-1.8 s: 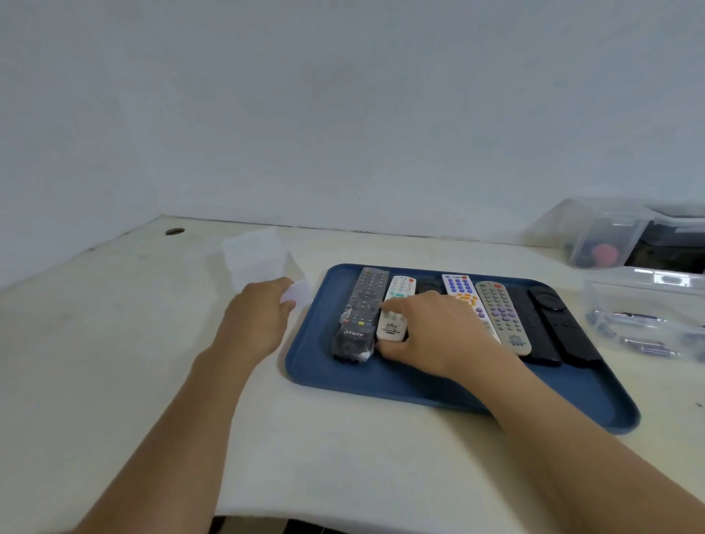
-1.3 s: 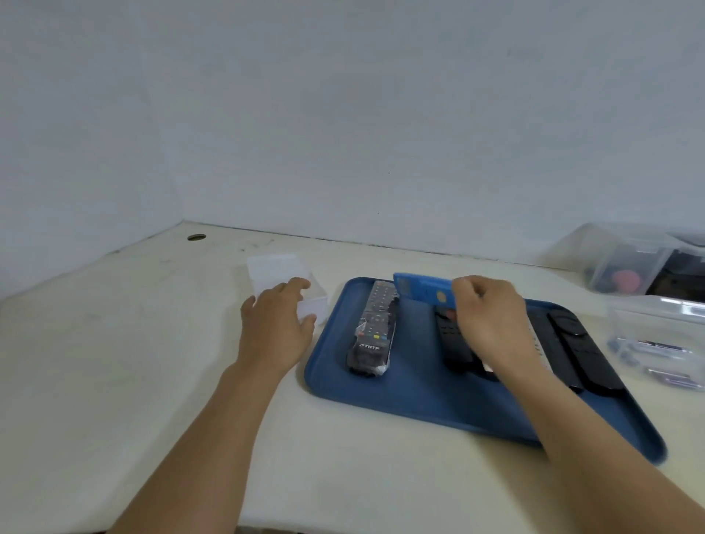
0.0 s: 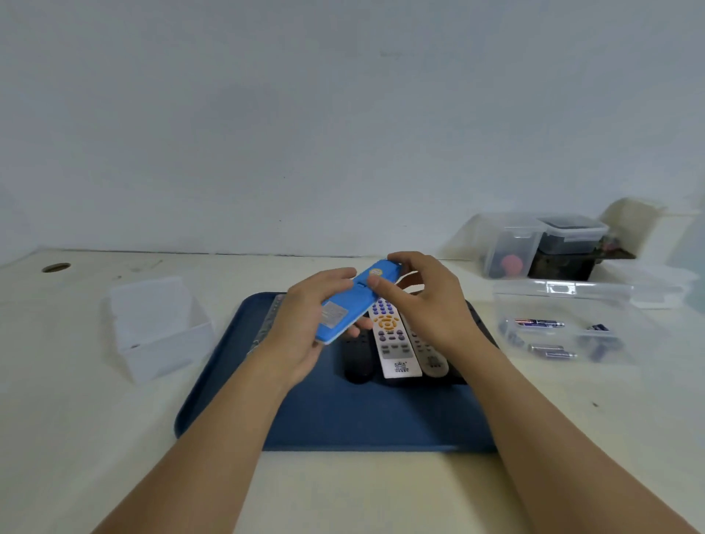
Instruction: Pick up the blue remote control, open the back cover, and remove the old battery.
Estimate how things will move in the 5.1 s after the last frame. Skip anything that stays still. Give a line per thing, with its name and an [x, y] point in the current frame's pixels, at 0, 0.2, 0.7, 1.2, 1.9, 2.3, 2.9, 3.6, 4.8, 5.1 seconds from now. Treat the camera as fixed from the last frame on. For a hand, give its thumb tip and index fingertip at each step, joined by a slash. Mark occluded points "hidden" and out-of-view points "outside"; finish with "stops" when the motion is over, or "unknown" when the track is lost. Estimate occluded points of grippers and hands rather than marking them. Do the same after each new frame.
blue and white remote control: [355, 301] [337, 289] [327, 290] [328, 305] [334, 312] [327, 309] [339, 311] [328, 310] stops
blue battery cover: [374, 276] [350, 265] [358, 295] [336, 328] [350, 334] [397, 302] [409, 314] [426, 331] stops
left hand: [351, 285]/[358, 273] [330, 297]/[338, 270] [302, 263]/[312, 277] [309, 254]/[348, 267] [317, 262]/[350, 277] [302, 264]/[349, 270] [321, 264]/[353, 278] [313, 277]/[331, 279] [323, 274]/[335, 281] [315, 273]/[333, 278]
right hand: [376, 275]/[389, 257] [374, 272]/[382, 261] [336, 307]/[347, 287] [341, 312]/[332, 269] [347, 306]/[331, 281] [388, 282]/[400, 294] [367, 318]/[348, 305] [343, 310]/[327, 306] [344, 312]/[334, 310] [333, 310]/[329, 305]

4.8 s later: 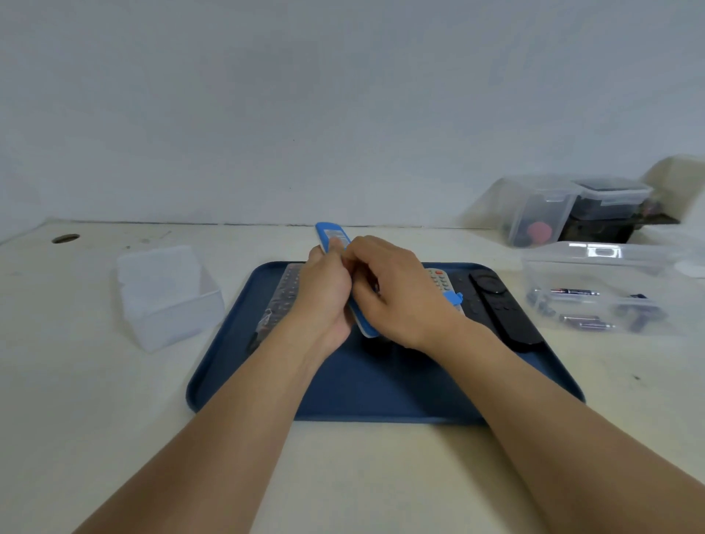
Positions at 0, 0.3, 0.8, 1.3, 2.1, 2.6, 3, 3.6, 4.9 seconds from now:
blue and white remote control: [350, 280] [348, 277] [346, 279] [335, 246] [374, 262] [378, 266] [372, 251] [375, 257] [384, 258]
old dark blue battery: hidden hidden hidden [366, 258] [376, 223] [382, 225] hidden hidden [441, 243]
left hand: [338, 239]/[351, 247] [329, 238]/[349, 243] [327, 240]/[347, 244] [327, 223]/[323, 207] [383, 234]/[389, 250] [378, 238]/[386, 253] [380, 247]/[377, 261] [384, 252]/[375, 270] [401, 234]/[395, 253]
right hand: [362, 278]/[351, 275] [350, 277]/[345, 271] [350, 273]/[347, 268] [412, 248]/[397, 253] [401, 217]/[411, 210] [391, 225]/[393, 220] [403, 226]/[400, 223] [408, 228]/[400, 223] [435, 237]/[447, 240]

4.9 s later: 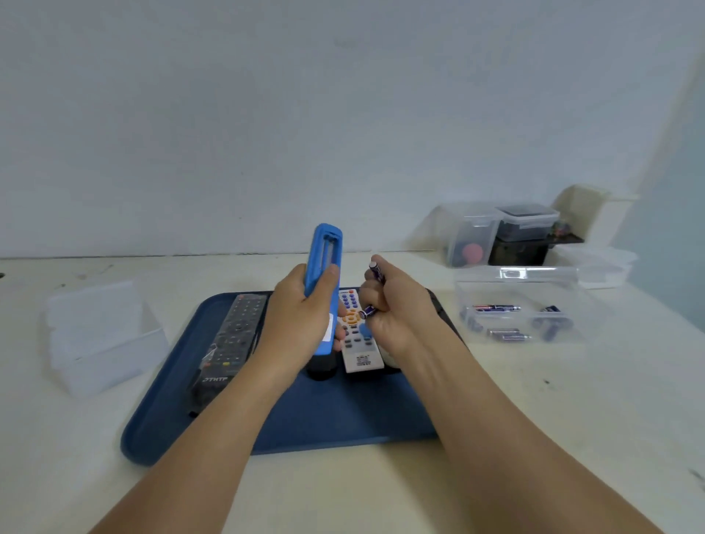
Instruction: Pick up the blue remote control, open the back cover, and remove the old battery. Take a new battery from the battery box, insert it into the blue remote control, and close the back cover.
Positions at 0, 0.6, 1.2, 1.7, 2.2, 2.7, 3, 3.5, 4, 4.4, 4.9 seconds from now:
blue and white remote control: [324, 288] [384, 289] [473, 286] [479, 274] [381, 266] outside [8, 364] outside outside [1, 353] [3, 310]
small white lidded battery box: [105, 336] [105, 336] [105, 336] [105, 336] [105, 336] [105, 336] [103, 339] [112, 322] [104, 319] [81, 326] [106, 345]
old dark blue battery: [369, 312] [447, 315] [524, 319] hidden hidden hidden hidden hidden hidden hidden hidden
old dark blue battery: [377, 272] [411, 290] hidden hidden hidden hidden hidden hidden hidden hidden hidden
new dark blue battery: hidden hidden hidden hidden hidden hidden hidden hidden hidden [94, 361] [190, 282]
new dark blue battery: hidden hidden hidden hidden hidden hidden hidden hidden hidden [99, 353] [199, 276]
left hand: [338, 266]/[335, 283] [426, 296]/[397, 284] [522, 280]/[490, 282] [511, 251]/[497, 252] [401, 247]/[397, 257] outside [66, 356]/[38, 353] [65, 371]/[25, 333] [72, 369]/[35, 334] [67, 356]/[34, 329] [43, 282]/[30, 292]
right hand: [372, 266]/[381, 270] [413, 281]/[415, 264] [532, 307]/[524, 281] [594, 251]/[571, 248] [463, 272]/[433, 269] [99, 304]/[87, 305] [144, 349]/[129, 370] [145, 357]/[116, 347] [122, 362]/[121, 348] [104, 359]/[120, 359] [195, 284]/[173, 269]

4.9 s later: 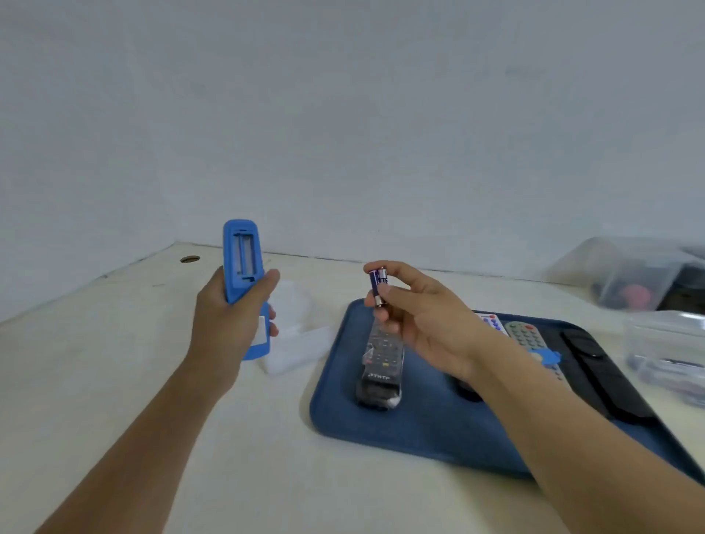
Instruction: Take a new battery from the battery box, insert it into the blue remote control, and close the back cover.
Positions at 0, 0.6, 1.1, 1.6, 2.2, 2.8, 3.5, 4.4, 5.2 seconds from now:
blue and white remote control: [247, 288] [488, 317] [515, 338] [513, 328] [519, 343] [496, 332] [493, 326] [496, 338] [510, 330]
blue battery cover: [545, 357] [545, 357] [545, 357] [545, 357] [545, 357] [545, 357] [545, 357] [538, 356] [522, 293]
new dark blue battery: [374, 287] [495, 289] [507, 301] [500, 286] hidden hidden [476, 283] [482, 297] [488, 289]
new dark blue battery: [382, 283] [514, 292] [526, 285] [532, 288] [539, 292] [528, 290] [485, 287] [490, 300] [495, 292]
left hand: [273, 271]/[262, 277] [465, 292]/[482, 306] [501, 304]/[509, 315] [501, 293]/[510, 303] [510, 304]/[513, 321] [487, 282]/[492, 305] [471, 287]/[485, 298] [485, 311]/[496, 302] [489, 293]/[506, 292]
right hand: [378, 290]/[363, 274] [507, 297]/[501, 291] [517, 284]/[509, 270] [571, 258]/[552, 255] [507, 282]/[517, 318] [530, 269]/[516, 293] [479, 299]/[486, 301] [531, 365]/[520, 347] [521, 286]/[517, 292]

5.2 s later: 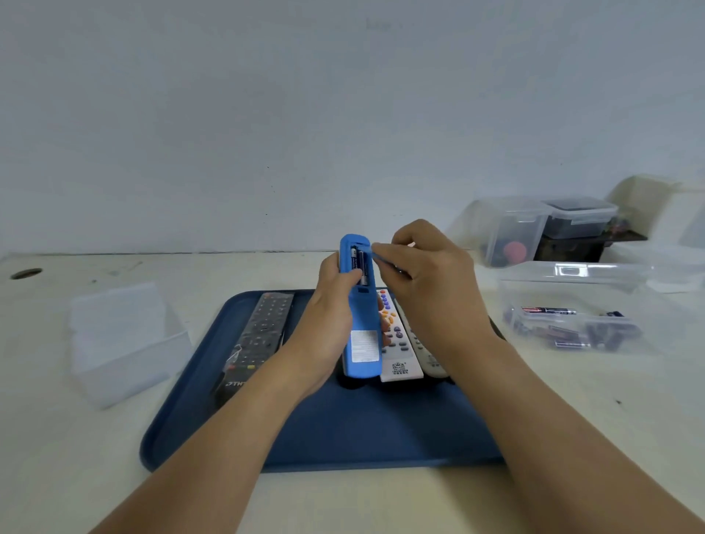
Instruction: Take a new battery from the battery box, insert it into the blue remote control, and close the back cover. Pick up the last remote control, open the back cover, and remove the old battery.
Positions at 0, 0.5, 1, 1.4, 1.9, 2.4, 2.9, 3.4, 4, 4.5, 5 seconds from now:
blue and white remote control: [360, 306] [360, 302] [343, 299] [354, 264] [313, 298] [306, 361] stops
blue battery cover: [388, 262] [362, 260] [348, 259] [369, 249] hidden hidden hidden hidden hidden hidden hidden
black plastic-wrapped remote control: [257, 345] [257, 345] [257, 345] [257, 345] [260, 357] [268, 265] [277, 261] [323, 287] [298, 282] [291, 255] [293, 277]
black battery cover: hidden hidden hidden hidden hidden [295, 286] [320, 296] [370, 304] [417, 312] hidden hidden
purple battery: hidden hidden hidden hidden hidden hidden hidden hidden [338, 295] [353, 263] [323, 300]
purple battery: hidden hidden hidden hidden hidden hidden hidden hidden [332, 301] [352, 271] [315, 304]
left hand: [356, 266]/[373, 263] [367, 258]/[375, 248] [355, 268]/[366, 252] [326, 241]/[322, 247] [286, 342]/[255, 324] [264, 239]/[301, 237] [283, 238]/[299, 226] [326, 256]/[344, 247] [293, 255]/[309, 252] [294, 241]/[301, 223] [275, 229]/[330, 255]
right hand: [386, 255]/[384, 261] [357, 262]/[355, 253] [368, 252]/[356, 229] [372, 236]/[377, 223] [325, 316]/[320, 299] [298, 332]/[300, 285] [310, 321]/[306, 251] [333, 283]/[321, 267] [393, 269]/[403, 267] [367, 255]/[361, 266] [340, 278]/[357, 286]

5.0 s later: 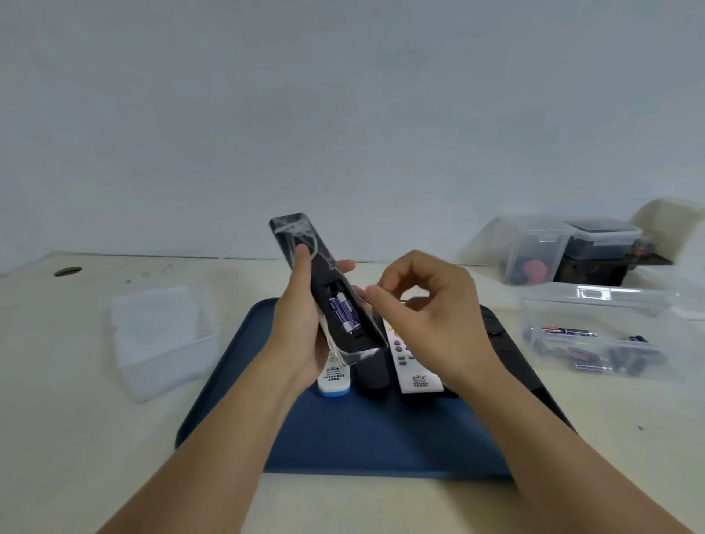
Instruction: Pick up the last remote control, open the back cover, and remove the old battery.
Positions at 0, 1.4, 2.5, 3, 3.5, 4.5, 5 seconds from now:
black plastic-wrapped remote control: [326, 288] [342, 296] [342, 251] [393, 354] [386, 341] [385, 347] [389, 341]
purple battery: [340, 314] hidden [394, 263] [413, 290] hidden hidden [410, 270]
left hand: [307, 242]/[356, 268] [325, 257]/[366, 286] [341, 243]/[351, 234] [413, 285]/[439, 316] [391, 292]/[402, 307] [401, 298]/[410, 310] [399, 296]/[407, 309]
right hand: [367, 291]/[383, 299] [363, 294]/[348, 294] [410, 256]/[403, 279] [413, 252]/[410, 269] [402, 265]/[405, 255] [407, 269]/[398, 246] [402, 273]/[408, 262]

